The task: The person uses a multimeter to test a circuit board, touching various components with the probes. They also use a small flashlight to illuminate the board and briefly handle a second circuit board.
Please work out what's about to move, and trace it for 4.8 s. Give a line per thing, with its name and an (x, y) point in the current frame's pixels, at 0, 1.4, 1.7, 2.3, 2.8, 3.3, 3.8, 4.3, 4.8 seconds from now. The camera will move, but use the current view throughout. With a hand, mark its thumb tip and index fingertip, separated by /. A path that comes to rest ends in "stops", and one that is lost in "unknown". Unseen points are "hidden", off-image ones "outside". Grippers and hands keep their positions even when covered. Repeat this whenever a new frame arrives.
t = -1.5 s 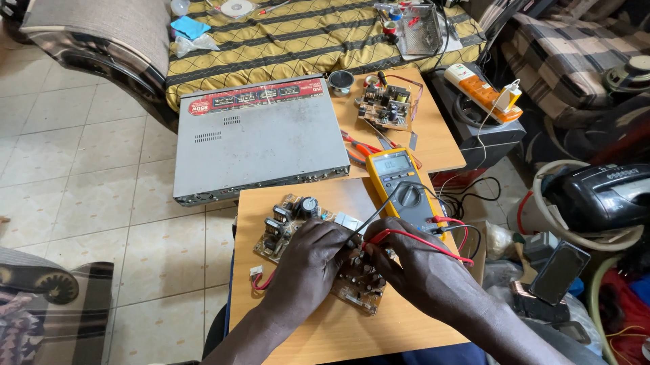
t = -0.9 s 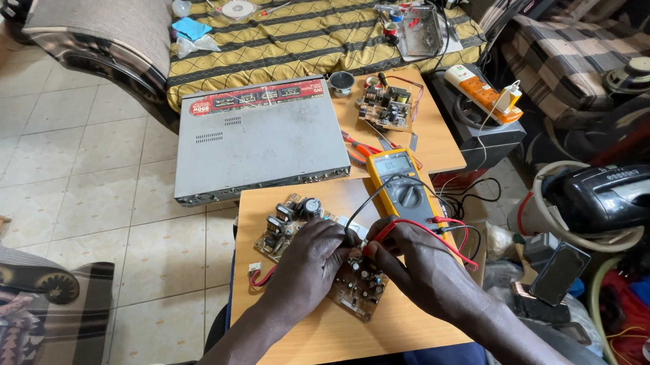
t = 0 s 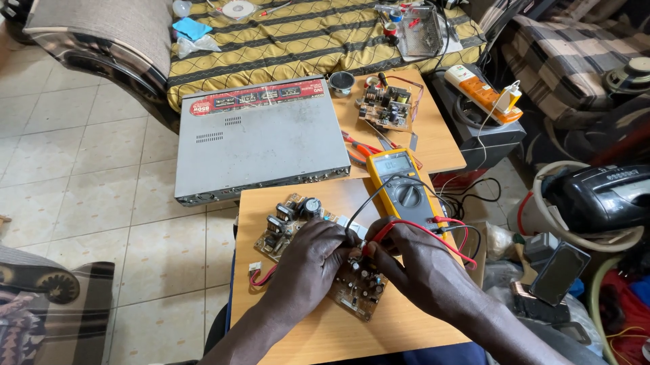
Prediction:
red multimeter probe: (380, 236) (380, 237) (380, 237) (380, 237) (380, 237) (380, 237) (382, 237) (367, 247) (350, 237)
left hand: (352, 248)/(354, 243) (344, 252)/(353, 241) (346, 251)/(353, 242) (346, 252)/(354, 242) (346, 251)/(353, 241) (351, 248)/(354, 241) (356, 247)/(349, 244) (343, 245)/(344, 241) (337, 244)/(339, 240)
right hand: (369, 246)/(371, 247) (370, 246)/(371, 247) (369, 246)/(370, 247) (371, 246)/(371, 247) (372, 246)/(372, 248) (371, 246)/(371, 246) (378, 241)/(375, 244) (358, 254)/(351, 251) (358, 255)/(356, 254)

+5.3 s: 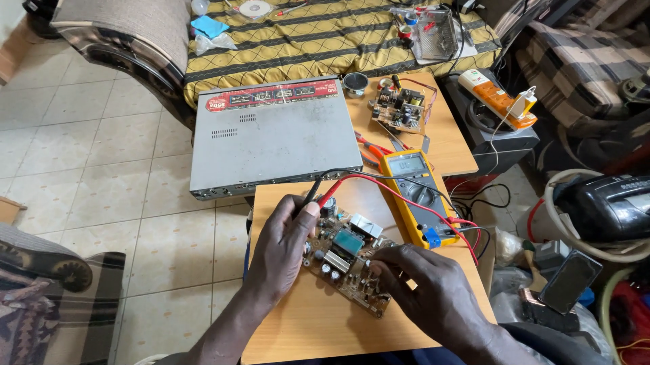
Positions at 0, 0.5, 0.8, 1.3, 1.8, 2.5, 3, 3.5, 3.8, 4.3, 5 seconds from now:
red multimeter probe: (323, 200) (294, 197) (301, 200) (360, 180) (388, 82) (415, 89) (389, 97) (376, 108) (376, 109) (377, 98) (389, 73)
black multimeter probe: (311, 194) (289, 192) (299, 193) (361, 171) hidden hidden hidden hidden hidden hidden hidden
square brown circuit board: (399, 108) (399, 108) (399, 108) (399, 108) (399, 108) (399, 108) (399, 108) (399, 109) (401, 107) (407, 94) (434, 68)
brown-framed eyeglasses: (430, 101) (430, 101) (430, 101) (430, 101) (430, 101) (430, 101) (430, 101) (433, 101) (438, 98) (484, 102) (563, 144)
left hand: (313, 209)/(319, 217) (305, 198)/(307, 217) (314, 199)/(306, 222) (375, 172)/(355, 200) (390, 77)/(401, 97) (422, 88)/(401, 88) (399, 108)/(371, 106) (383, 119)/(377, 125) (385, 114)/(380, 121) (387, 104)/(380, 109) (407, 82)/(399, 87)
right hand: (376, 269)/(375, 261) (385, 259)/(385, 246) (387, 259)/(385, 245) (395, 249)/(393, 239) (474, 197)/(463, 204) (482, 165)/(475, 171) (455, 125)/(453, 127) (436, 107)/(435, 116) (437, 111)/(435, 119) (476, 111)/(474, 121) (566, 156)/(562, 167)

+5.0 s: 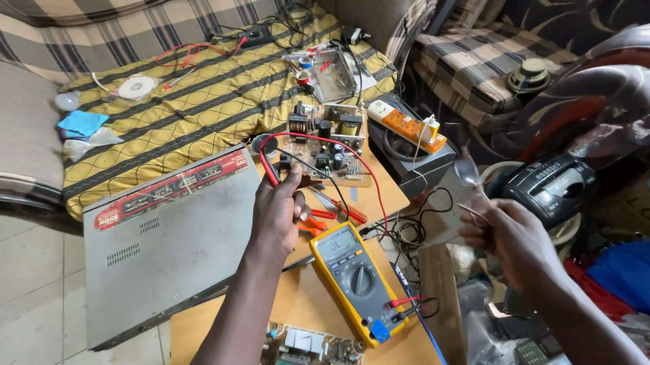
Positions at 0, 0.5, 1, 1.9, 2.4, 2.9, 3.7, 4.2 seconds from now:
red multimeter probe: (270, 173) (249, 276) (231, 328) outside outside outside outside outside
black multimeter probe: hidden (253, 270) (237, 322) outside outside outside outside hidden
square brown circuit board: (323, 142) (318, 211) (298, 257) (295, 321) (295, 340) (298, 364) outside outside
brown-framed eyeglasses: (469, 182) (475, 280) outside outside outside outside outside outside
left hand: (298, 167)/(293, 172) (287, 255)/(280, 262) (269, 294)/(267, 306) (272, 362)/(280, 364) outside outside outside outside
right hand: (474, 203)/(475, 214) (452, 330)/(457, 324) outside outside outside outside outside outside

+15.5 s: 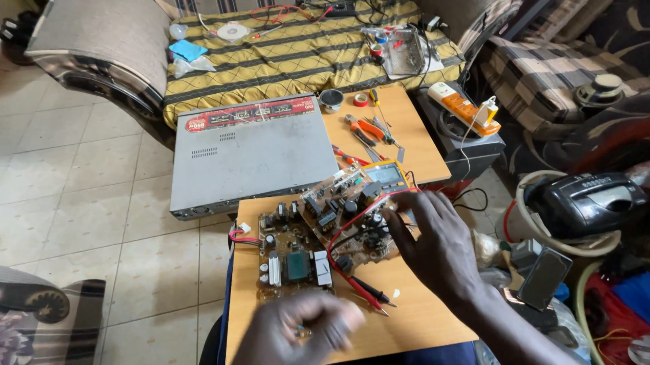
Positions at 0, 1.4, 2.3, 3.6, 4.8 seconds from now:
red multimeter probe: (366, 296) (475, 174) (467, 175) (458, 175) (453, 184)
black multimeter probe: (372, 291) (466, 179) (460, 181) (452, 174) (448, 183)
square brown circuit board: (350, 216) (361, 218) (375, 215) (408, 123) (400, 144)
left hand: (356, 311)/(357, 328) (322, 225)/(324, 229) (385, 204)/(354, 162) (411, 99)/(369, 89) (408, 125)/(381, 118)
right hand: (390, 212)/(398, 206) (460, 187)/(450, 187) (450, 186)/(442, 190) (440, 182)/(433, 188) (440, 185)/(429, 195)

